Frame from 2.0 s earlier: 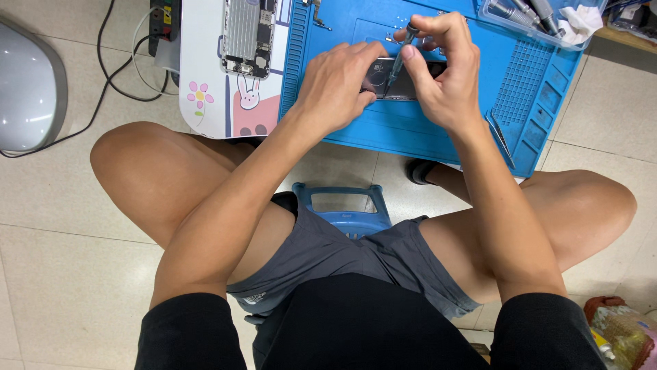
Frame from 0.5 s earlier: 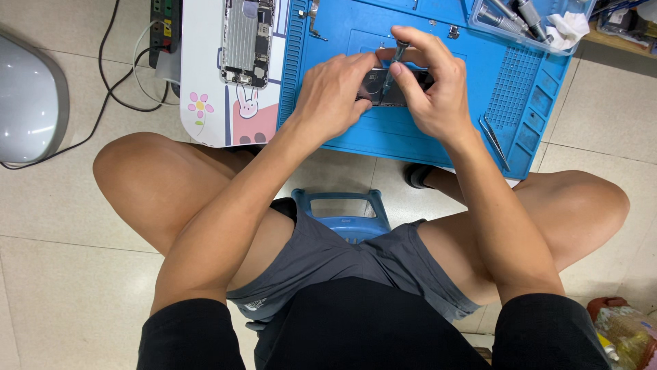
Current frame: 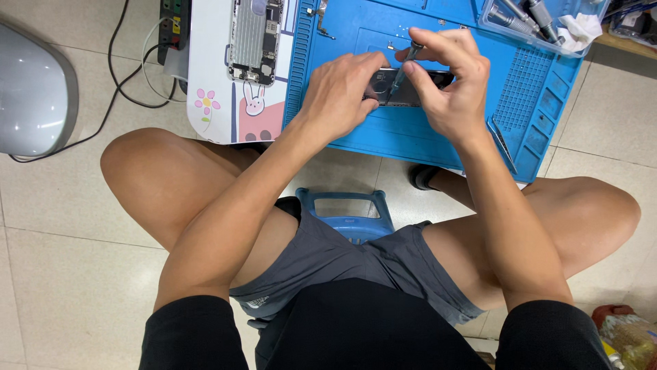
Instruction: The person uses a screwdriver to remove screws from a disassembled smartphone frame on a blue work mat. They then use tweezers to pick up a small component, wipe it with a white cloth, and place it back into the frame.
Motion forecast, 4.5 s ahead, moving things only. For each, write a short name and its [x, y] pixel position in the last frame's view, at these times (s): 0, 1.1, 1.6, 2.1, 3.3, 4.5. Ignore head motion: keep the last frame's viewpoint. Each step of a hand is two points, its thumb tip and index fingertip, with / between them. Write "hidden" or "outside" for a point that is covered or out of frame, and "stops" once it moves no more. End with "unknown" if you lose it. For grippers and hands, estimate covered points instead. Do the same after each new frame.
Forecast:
blue precision screwdriver: [401, 74] [404, 69] [410, 74] [454, 85] [413, 92] [416, 87]
left hand: [373, 102]/[378, 76] [373, 102]/[378, 76] [372, 101]/[379, 81] [374, 102]/[372, 90] stops
right hand: [407, 61]/[412, 32] [404, 68]/[416, 31] [404, 72]/[426, 41] [455, 67]/[474, 40] [400, 86]/[414, 76] [404, 81]/[420, 67]

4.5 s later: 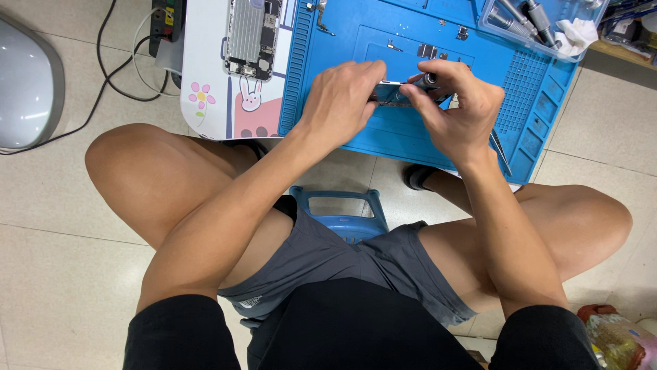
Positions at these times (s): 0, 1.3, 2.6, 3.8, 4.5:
blue precision screwdriver: [416, 86] [416, 88] hidden [392, 85] [390, 80]
left hand: [371, 102]/[369, 89] [369, 100]/[369, 89] [369, 99]/[369, 83] [369, 98]/[370, 77] [374, 102]/[377, 66]
right hand: [404, 80]/[421, 66] [403, 83]/[422, 68] [403, 89]/[400, 72] [397, 66]/[397, 56] [393, 59]/[391, 47]

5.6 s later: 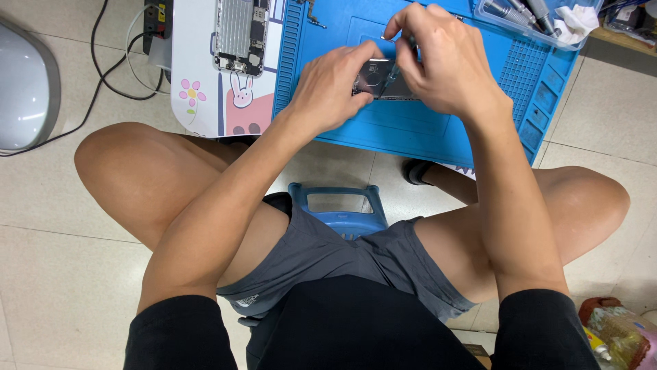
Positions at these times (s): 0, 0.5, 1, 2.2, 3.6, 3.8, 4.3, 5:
blue precision screwdriver: [396, 68] [391, 64] [392, 69] hidden hidden hidden [463, 78] [546, 73]
empty smartphone frame: [388, 80] [390, 78] [391, 80] [387, 82] [379, 85] [378, 86] [402, 86] [405, 73]
left hand: [370, 97]/[374, 64] [371, 98]/[379, 54] [371, 98]/[371, 63] [366, 96]/[366, 74] [368, 99]/[365, 81] [367, 98]/[372, 80] [372, 98]/[374, 78] [374, 96]/[387, 90]
right hand: [407, 45]/[395, 34] [398, 36]/[387, 23] [393, 43]/[390, 38] [386, 53]/[393, 43] [383, 59]/[394, 57] [383, 56]/[413, 79] [473, 59]/[464, 58] [565, 67]/[555, 65]

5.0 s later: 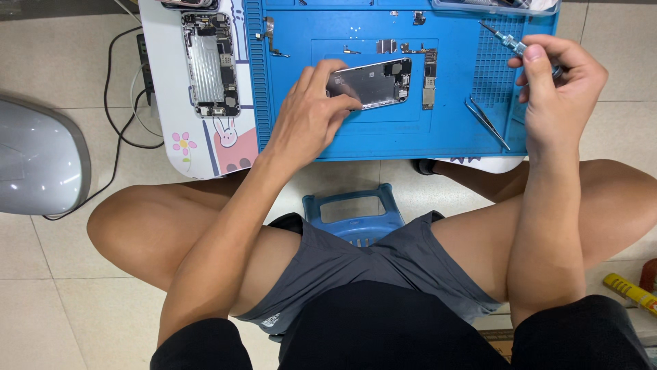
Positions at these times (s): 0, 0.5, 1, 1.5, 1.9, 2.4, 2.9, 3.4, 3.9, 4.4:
blue precision screwdriver: [519, 48] [551, 27] [509, 7] outside outside stops
empty smartphone frame: [370, 84] [370, 85] [370, 85] [373, 86] [367, 89] [369, 105] [353, 105] [344, 98] [350, 111] [348, 110]
left hand: [346, 112]/[356, 104] [353, 111]/[354, 108] [350, 111]/[358, 107] [345, 113]/[358, 84] [340, 116]/[361, 67] [348, 122]/[370, 81] [342, 113]/[330, 72] [329, 100]/[331, 103] [353, 111]/[352, 87] [307, 64]/[306, 47]
right hand: [529, 43]/[521, 42] [562, 28]/[562, 17] [518, 6]/outside outside [515, 43]/[516, 36] [409, 107]/[402, 96] [381, 104]/[376, 100] [417, 84]/[409, 79] [467, 121]/[482, 119] [472, 119]/[480, 116]

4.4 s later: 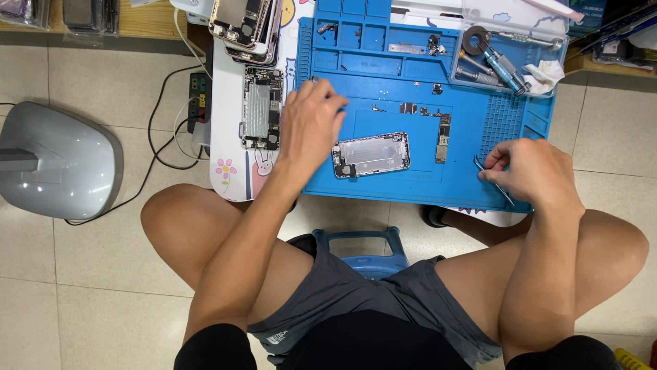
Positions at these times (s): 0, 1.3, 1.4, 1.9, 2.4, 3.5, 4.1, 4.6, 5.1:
curved metal tweezers: [494, 182] [495, 184] [495, 184] [497, 183] [496, 183] [456, 133] [458, 133] [458, 145] [449, 139]
left hand: [344, 115]/[345, 101] [332, 80]/[325, 60] [337, 76]/[336, 67] [327, 54]/[333, 69] [342, 49]/[345, 55] [414, 124]/[418, 127] [420, 132]/[421, 119] [419, 136]/[419, 132] [414, 138]/[416, 135]
right hand: [482, 175]/[490, 173] [481, 177]/[488, 175] [482, 178]/[490, 177] [487, 178]/[491, 178] [492, 176]/[492, 179] [420, 130]/[415, 135] [422, 125]/[415, 127] [422, 137]/[412, 142] [420, 135]/[410, 143]

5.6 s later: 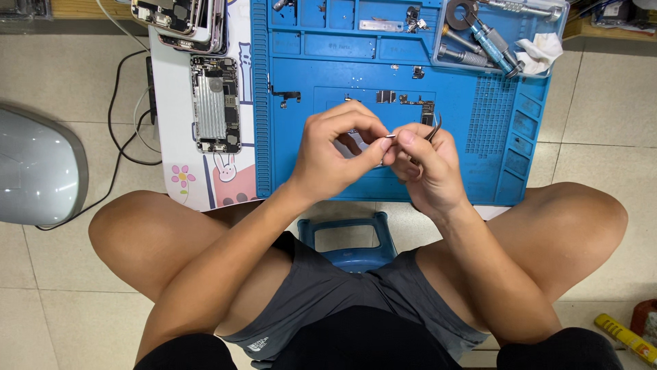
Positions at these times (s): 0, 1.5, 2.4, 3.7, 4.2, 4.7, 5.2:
curved metal tweezers: [431, 135] [437, 139] [432, 149] [564, 80] [575, 73] [558, 61] [601, 65]
tiny metal component: [391, 137] [384, 131] [383, 135] [370, 118] stops
left hand: [388, 140]/[389, 138] [379, 138]/[386, 138] [379, 137]/[383, 137] [365, 119]/[370, 126] [368, 119]/[372, 128] [368, 121]/[371, 129] [363, 123]/[364, 130]
right hand: [401, 135]/[388, 142] [386, 133]/[387, 134] [383, 138]/[381, 132] [548, 57]/[559, 45] [566, 48]/[567, 45] [543, 42]/[544, 44] [600, 70]/[605, 46]

